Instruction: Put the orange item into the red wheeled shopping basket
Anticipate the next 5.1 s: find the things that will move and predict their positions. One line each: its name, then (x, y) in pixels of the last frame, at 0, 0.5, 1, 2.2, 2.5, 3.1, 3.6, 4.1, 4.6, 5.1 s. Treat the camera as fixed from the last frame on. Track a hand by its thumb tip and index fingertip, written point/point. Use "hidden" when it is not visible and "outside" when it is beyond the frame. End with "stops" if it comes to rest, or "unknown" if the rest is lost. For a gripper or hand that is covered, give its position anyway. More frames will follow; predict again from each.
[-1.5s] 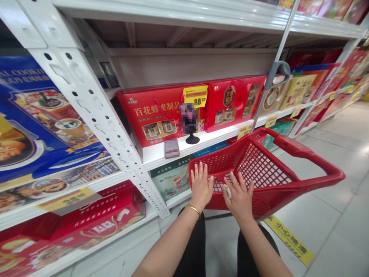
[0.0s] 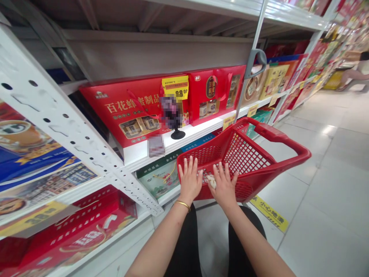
crumpled whitish cleaning cloth: (211, 182) (235, 175) (221, 178) (217, 180) (233, 175) (238, 172) (231, 173) (215, 181) (214, 183) (233, 175)
left hand: (200, 172)/(197, 159) (205, 179)/(205, 165) stops
right hand: (208, 179)/(214, 165) (230, 172)/(234, 160) (219, 176)/(219, 165) (213, 178)/(214, 167) (230, 172)/(232, 162) (235, 169)/(236, 161) (230, 172)/(228, 165) (213, 180)/(212, 171) (213, 181)/(212, 171) (231, 173)/(231, 165)

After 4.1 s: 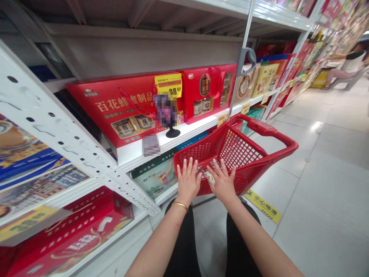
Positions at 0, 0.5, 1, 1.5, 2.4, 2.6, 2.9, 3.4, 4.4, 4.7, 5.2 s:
crumpled whitish cleaning cloth: (210, 177) (209, 179) (228, 170) (233, 166) (232, 171) (231, 171) (218, 177) (215, 177) (231, 172) (204, 179) (218, 178)
right hand: (208, 176)/(207, 167) (208, 177)/(207, 167) (225, 169)/(225, 161) (231, 165)/(231, 163) (230, 171)/(230, 168) (230, 170)/(231, 168) (216, 176)/(216, 169) (214, 176)/(214, 168) (229, 172)/(230, 165) (203, 180)/(203, 172) (217, 177)/(217, 169)

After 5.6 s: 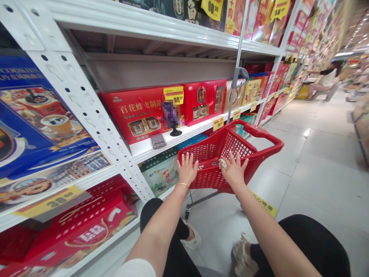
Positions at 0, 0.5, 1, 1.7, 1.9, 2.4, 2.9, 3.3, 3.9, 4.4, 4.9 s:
crumpled whitish cleaning cloth: (223, 164) (213, 167) (208, 169) (216, 165) (223, 163) (210, 168) (201, 171) (222, 163) (216, 166) (220, 163) (225, 162)
right hand: (221, 163)/(222, 157) (213, 166)/(211, 160) (208, 169)/(207, 162) (216, 165)/(216, 158) (221, 163)/(223, 156) (208, 167)/(210, 160) (201, 172)/(199, 163) (221, 163)/(221, 157) (215, 166)/(215, 160) (219, 164)/(220, 158) (224, 162)/(227, 156)

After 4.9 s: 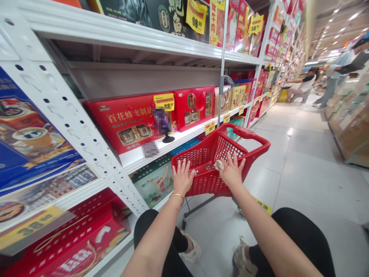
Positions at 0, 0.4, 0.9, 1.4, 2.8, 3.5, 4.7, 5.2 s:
crumpled whitish cleaning cloth: (219, 165) (205, 175) (202, 177) (212, 172) (209, 174) (218, 167) (211, 169) (209, 171)
right hand: (218, 165)/(220, 159) (206, 175)/(204, 167) (202, 178)/(200, 168) (213, 174)/(210, 163) (212, 173)/(210, 163) (222, 165)/(221, 157) (215, 167)/(214, 159) (207, 169)/(210, 159)

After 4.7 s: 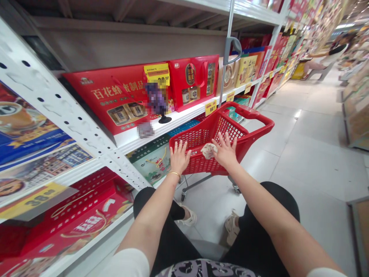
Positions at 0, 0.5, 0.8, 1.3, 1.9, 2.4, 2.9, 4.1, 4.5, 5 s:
crumpled whitish cleaning cloth: (209, 151) (206, 153) (203, 155) (203, 154) (206, 154) (212, 148) (227, 144) (227, 145) (208, 155) (205, 161)
right hand: (212, 149)/(212, 140) (204, 151)/(208, 141) (205, 152)/(205, 142) (200, 152)/(205, 142) (205, 153)/(203, 144) (212, 147)/(212, 139) (227, 137)/(229, 131) (228, 137)/(230, 130) (206, 151)/(205, 142) (202, 154)/(199, 146)

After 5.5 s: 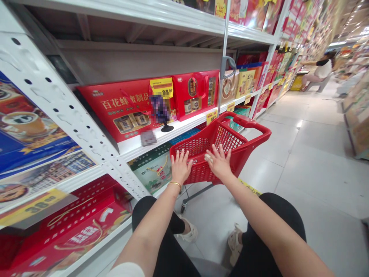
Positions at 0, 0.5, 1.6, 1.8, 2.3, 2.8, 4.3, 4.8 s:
crumpled whitish cleaning cloth: (208, 158) (210, 159) (221, 155) (218, 156) (225, 152) (216, 157) (212, 162) (208, 167)
right hand: (207, 159)/(207, 151) (211, 156)/(212, 149) (224, 148)/(227, 141) (217, 153)/(219, 146) (227, 147)/(231, 140) (218, 153)/(220, 145) (212, 157)/(213, 149) (207, 162)/(205, 153)

